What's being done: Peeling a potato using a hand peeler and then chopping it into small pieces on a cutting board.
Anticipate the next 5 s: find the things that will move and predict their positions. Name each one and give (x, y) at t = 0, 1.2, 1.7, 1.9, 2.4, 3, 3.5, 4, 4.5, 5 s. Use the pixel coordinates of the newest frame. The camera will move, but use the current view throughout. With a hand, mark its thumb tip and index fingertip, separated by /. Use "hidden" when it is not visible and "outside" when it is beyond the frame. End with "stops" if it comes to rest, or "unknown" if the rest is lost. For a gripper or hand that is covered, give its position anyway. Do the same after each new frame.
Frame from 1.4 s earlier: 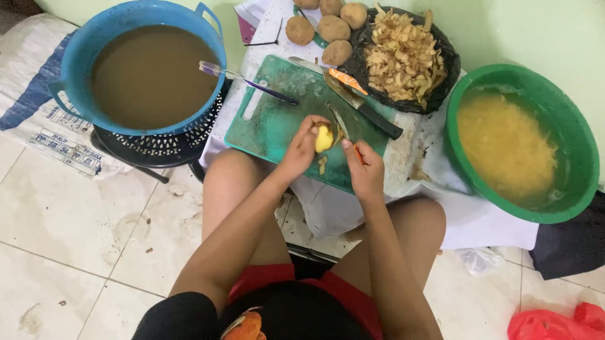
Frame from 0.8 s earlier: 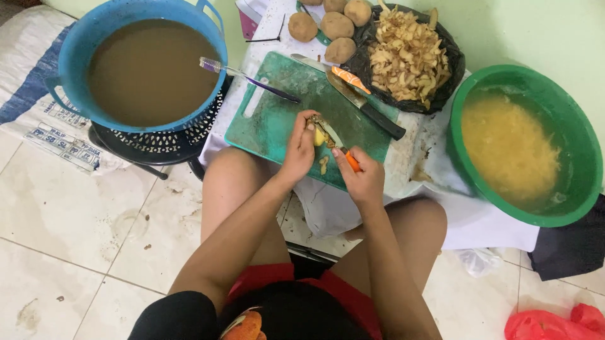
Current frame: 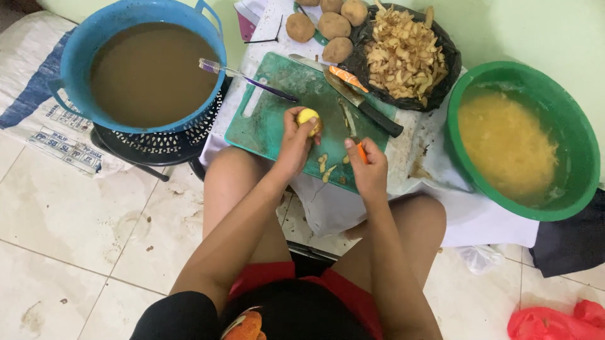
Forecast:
partly peeled potato: (309, 121) (295, 120) (297, 121) (296, 120) (296, 122) (298, 122) (314, 123) stops
orange-handled peeler: (354, 134) (371, 134) (370, 137) (357, 140) (359, 137) (364, 133) (342, 141) (331, 145) (335, 145) (338, 144)
left hand: (314, 118)/(306, 108) (299, 118)/(286, 109) (302, 119)/(289, 109) (301, 118)/(289, 108) (300, 119)/(288, 109) (302, 119)/(291, 110) (302, 111)/(312, 104) (299, 105)/(320, 113) (301, 103)/(312, 117) (298, 99)/(313, 117)
right hand: (350, 140)/(354, 159) (347, 158)/(374, 148) (347, 155)/(374, 150) (327, 171)/(360, 158) (334, 168)/(364, 155) (341, 162)/(370, 148) (340, 157)/(344, 158) (331, 156)/(337, 156) (333, 152)/(337, 161) (337, 150)/(341, 165)

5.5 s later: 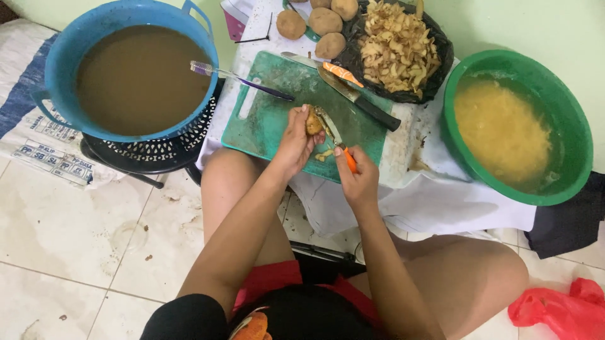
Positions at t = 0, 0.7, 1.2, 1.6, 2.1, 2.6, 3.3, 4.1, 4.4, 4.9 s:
partly peeled potato: (314, 122) (310, 118) (311, 121) (311, 119) (313, 125) (318, 131) (318, 131) (312, 131) (318, 132) (327, 137)
left hand: (303, 102)/(309, 112) (292, 104)/(315, 108) (293, 105)/(313, 102) (294, 105)/(311, 101) (299, 110)/(315, 106) (306, 115)/(316, 116) (305, 117)/(319, 113) (305, 113)/(313, 115) (310, 119)/(318, 121) (319, 125)/(329, 126)
right hand: (339, 149)/(339, 163) (331, 153)/(339, 167) (328, 153)/(336, 167) (327, 154)/(337, 171) (331, 154)/(334, 171) (336, 148)/(336, 168) (339, 145)/(338, 164) (334, 152)/(339, 170) (341, 151)/(339, 170) (353, 142)/(349, 164)

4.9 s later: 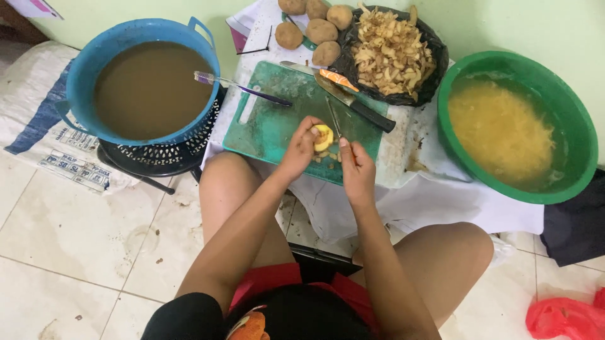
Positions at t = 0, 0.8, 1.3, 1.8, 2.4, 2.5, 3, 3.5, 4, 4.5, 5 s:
partly peeled potato: (322, 138) (310, 122) (308, 125) (312, 131) (316, 126) (317, 123) (323, 128) (325, 132) (328, 130) (320, 123) (327, 129)
orange-handled peeler: (340, 136) (328, 145) (325, 147) (330, 145) (334, 144) (331, 146) (337, 146) (340, 140) (349, 144) (335, 144) (354, 133)
left hand: (314, 126)/(324, 127) (298, 111)/(310, 109) (288, 110)/(313, 118) (299, 115)/(312, 121) (301, 114)/(318, 104) (300, 115)/(315, 103) (310, 121)/(320, 114) (324, 127)/(330, 116) (316, 121)/(330, 114) (306, 116)/(321, 109) (314, 123)/(329, 114)
right hand: (346, 141)/(343, 163) (328, 153)/(332, 169) (323, 154)/(331, 170) (330, 152)/(332, 169) (335, 150)/(336, 169) (330, 153)/(333, 170) (334, 151)/(336, 168) (341, 147)/(339, 166) (348, 146)/(344, 167) (333, 149)/(334, 167) (355, 141)/(347, 162)

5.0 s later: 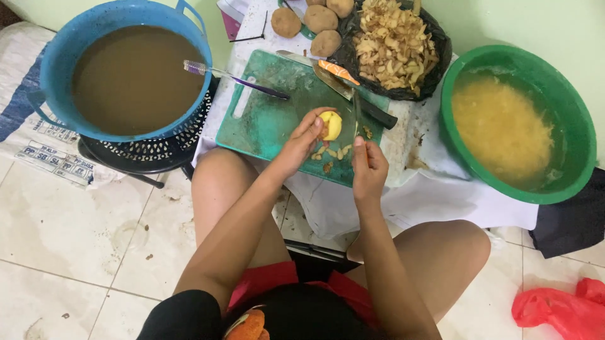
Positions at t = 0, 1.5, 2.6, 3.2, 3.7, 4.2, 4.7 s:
partly peeled potato: (330, 126) (325, 123) (320, 124) (327, 135) (318, 120) (330, 133) (320, 113)
orange-handled peeler: (359, 130) (344, 137) (340, 140) (346, 134) (340, 141) (350, 134) (342, 140)
left hand: (318, 119)/(332, 109) (317, 107)/(329, 114) (312, 105)/(325, 114) (324, 121)/(336, 122) (307, 106)/(325, 104) (324, 121)/(340, 121) (308, 103)/(322, 97)
right hand: (360, 138)/(351, 161) (344, 141)/(341, 161) (338, 147)/(340, 167) (349, 139)/(345, 161) (339, 145)/(339, 164) (351, 137)/(347, 160) (341, 146)/(343, 167)

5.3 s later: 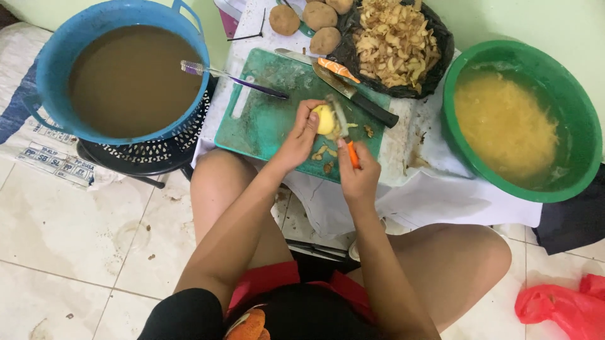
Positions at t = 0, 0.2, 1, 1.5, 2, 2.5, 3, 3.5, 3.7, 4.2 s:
partly peeled potato: (324, 119) (324, 118) (312, 116) (329, 138) (320, 120) (319, 121) (332, 134) (313, 117) (312, 112) (314, 116)
orange-handled peeler: (346, 135) (359, 131) (329, 142) (344, 133) (338, 141) (334, 142) (348, 131) (339, 139) (331, 143) (332, 142)
left hand: (311, 110)/(325, 102) (307, 108)/(325, 100) (302, 102)/(317, 119) (323, 124)/(334, 123) (311, 108)/(322, 102) (306, 115)/(325, 106) (325, 126)/(339, 122) (299, 104)/(321, 101) (293, 99)/(322, 99) (298, 104)/(319, 106)
right hand: (345, 142)/(344, 161) (356, 140)/(352, 161) (326, 149)/(337, 170) (345, 141)/(344, 162) (336, 150)/(340, 168) (332, 149)/(339, 166) (351, 138)/(346, 161) (337, 147)/(341, 168) (328, 150)/(338, 168) (328, 149)/(337, 167)

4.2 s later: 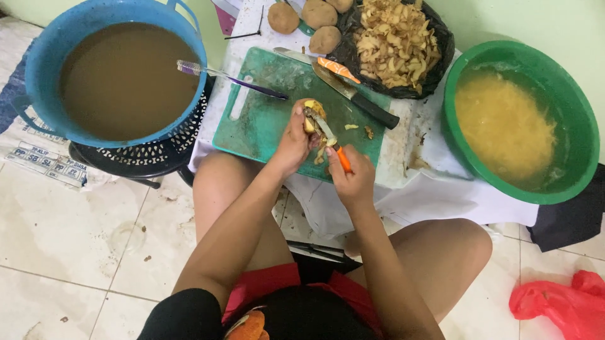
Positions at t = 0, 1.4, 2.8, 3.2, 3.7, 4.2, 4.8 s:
partly peeled potato: (314, 115) (319, 125) (322, 125) (326, 123) (323, 124) (312, 115) (323, 124)
orange-handled peeler: (333, 142) (339, 139) (340, 137) (351, 132) (343, 136) (341, 135) (345, 129)
left hand: (298, 103)/(319, 105) (306, 110)/(320, 102) (315, 116)/(323, 102) (317, 117)/(332, 99) (314, 120)/(323, 108) (298, 102)/(309, 105) (311, 106)/(321, 113)
right hand: (329, 150)/(337, 168) (339, 144)/(342, 167) (339, 142)/(341, 162) (355, 138)/(350, 161) (342, 141)/(343, 164) (339, 142)/(342, 164) (346, 135)/(344, 156)

